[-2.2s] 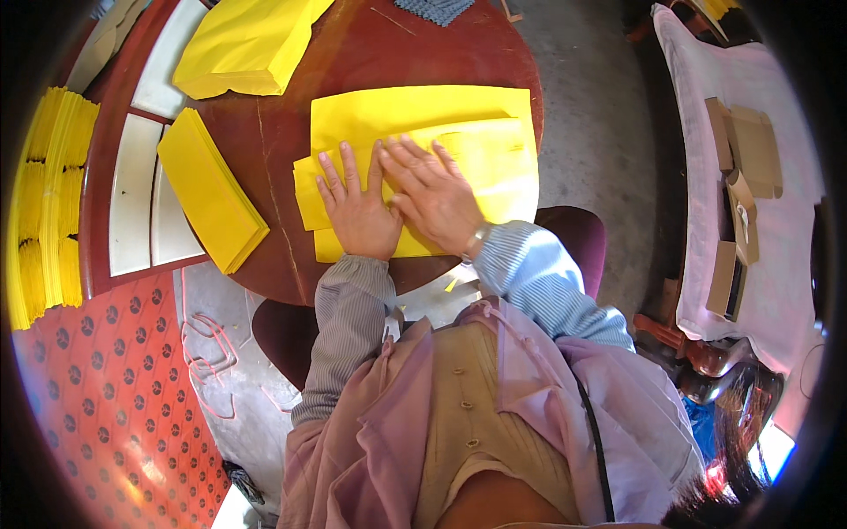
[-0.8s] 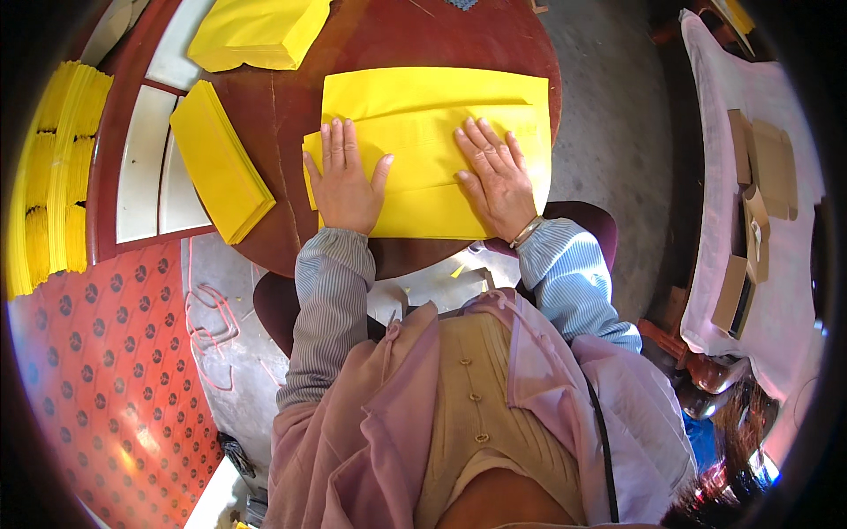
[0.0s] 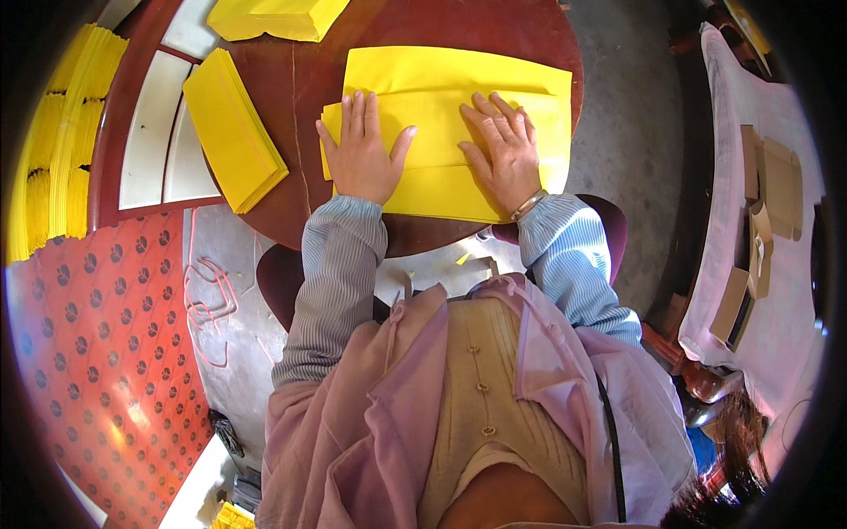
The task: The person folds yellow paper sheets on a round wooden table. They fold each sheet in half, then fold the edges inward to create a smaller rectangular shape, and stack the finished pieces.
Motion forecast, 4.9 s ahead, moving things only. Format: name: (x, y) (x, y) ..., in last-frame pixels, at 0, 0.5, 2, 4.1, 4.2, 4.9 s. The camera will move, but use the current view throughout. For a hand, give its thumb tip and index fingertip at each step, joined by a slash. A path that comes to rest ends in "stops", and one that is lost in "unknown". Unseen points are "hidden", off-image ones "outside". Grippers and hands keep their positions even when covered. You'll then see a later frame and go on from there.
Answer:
folded yellow paper: (437, 131) (435, 131) (438, 134) (251, 118) stops
left hand: (412, 135)/(367, 95) (421, 140)/(369, 96) (402, 153)/(374, 139) (211, 105)/(207, 106) (215, 100)/(210, 101) (226, 96)/(209, 85)
right hand: (466, 140)/(467, 109) (457, 147)/(468, 105) (508, 96)/(510, 89) (262, 99)/(274, 100) (260, 99)/(272, 98) (262, 107)/(270, 89)

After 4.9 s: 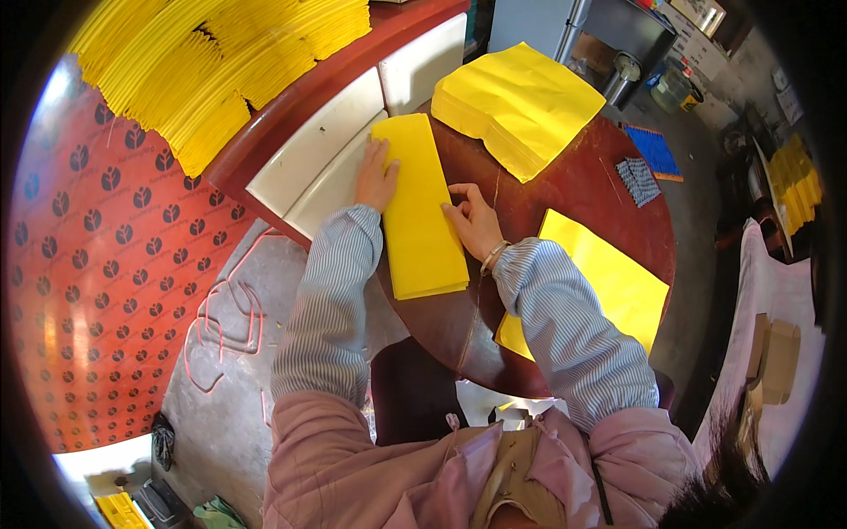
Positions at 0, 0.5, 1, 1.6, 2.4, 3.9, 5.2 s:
left hand: (396, 164)/(382, 141) (440, 198)/(425, 160) (421, 188)/(411, 150) (516, 361)/(526, 350) unknown
right hand: (445, 205)/(454, 192) (442, 301)/(430, 271) (576, 244)/(577, 223) (639, 178)/(643, 172) (659, 355)/(662, 340) (419, 314)/(408, 277) (392, 144)/(381, 129)

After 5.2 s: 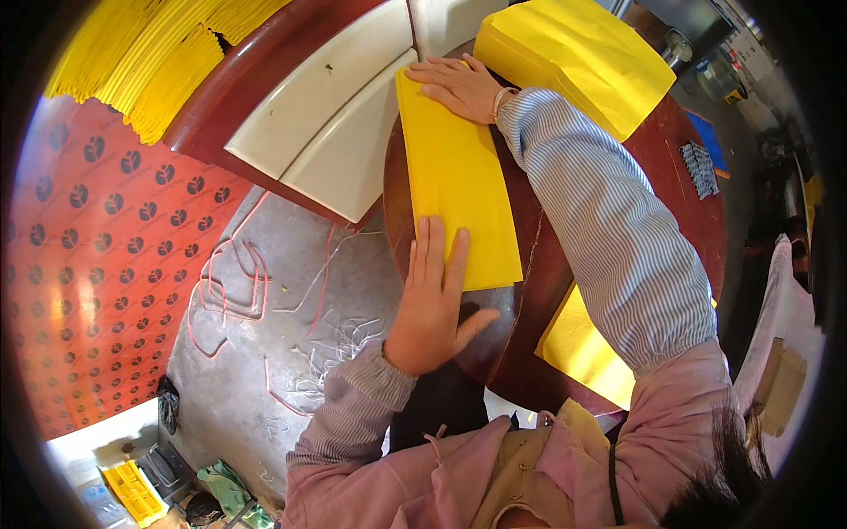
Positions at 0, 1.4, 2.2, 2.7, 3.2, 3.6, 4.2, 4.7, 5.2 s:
thin stack of flat yellow sheets: (609, 337) (609, 337) (609, 337) (609, 337) (631, 305) (641, 278) (654, 302) (647, 300) (645, 297)
left hand: (491, 313)/(465, 234) (465, 374)/(485, 370) unknown
right hand: (421, 90)/(407, 72) (685, 176)/(696, 156) (708, 213)/(716, 194) (669, 374)/(682, 352) (654, 376)/(669, 355) (649, 365)/(671, 337) (647, 388)/(655, 382) (639, 387)/(646, 378) (637, 384)/(641, 377)

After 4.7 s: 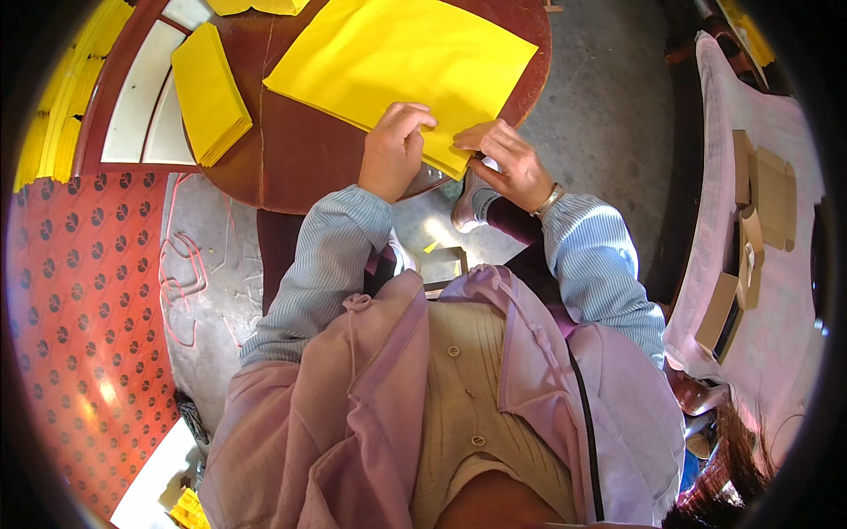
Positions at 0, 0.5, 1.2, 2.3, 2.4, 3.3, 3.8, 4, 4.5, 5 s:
left hand: (414, 128)/(430, 120) (405, 146)/(422, 136) (424, 135)/(420, 128) stops
right hand: (473, 163)/(461, 144) (461, 158)/(457, 147) (460, 152)/(459, 140) stops

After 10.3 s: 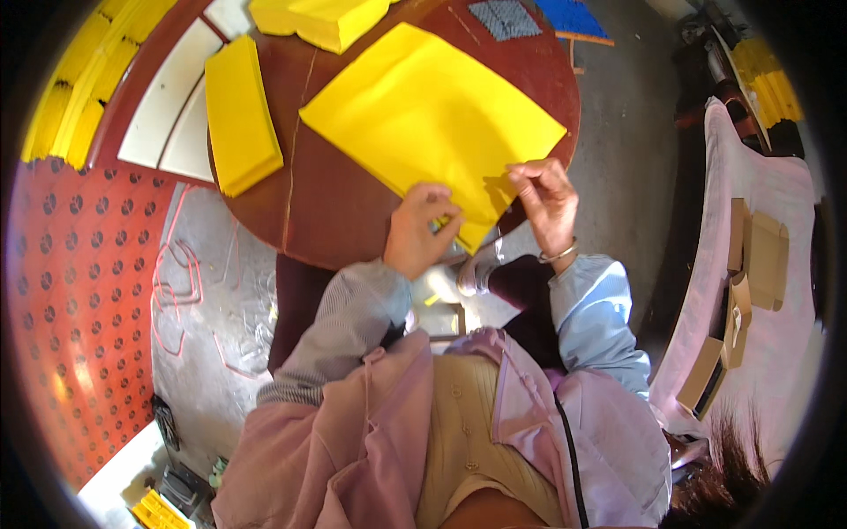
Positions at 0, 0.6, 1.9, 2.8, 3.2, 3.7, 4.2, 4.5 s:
left hand: (457, 221)/(453, 214) (464, 232)/(463, 223) (453, 207)/(446, 197) stops
right hand: (512, 174)/(513, 167) (504, 31)/(513, 13) (481, 234)/(476, 223) (479, 226)/(479, 216) stops

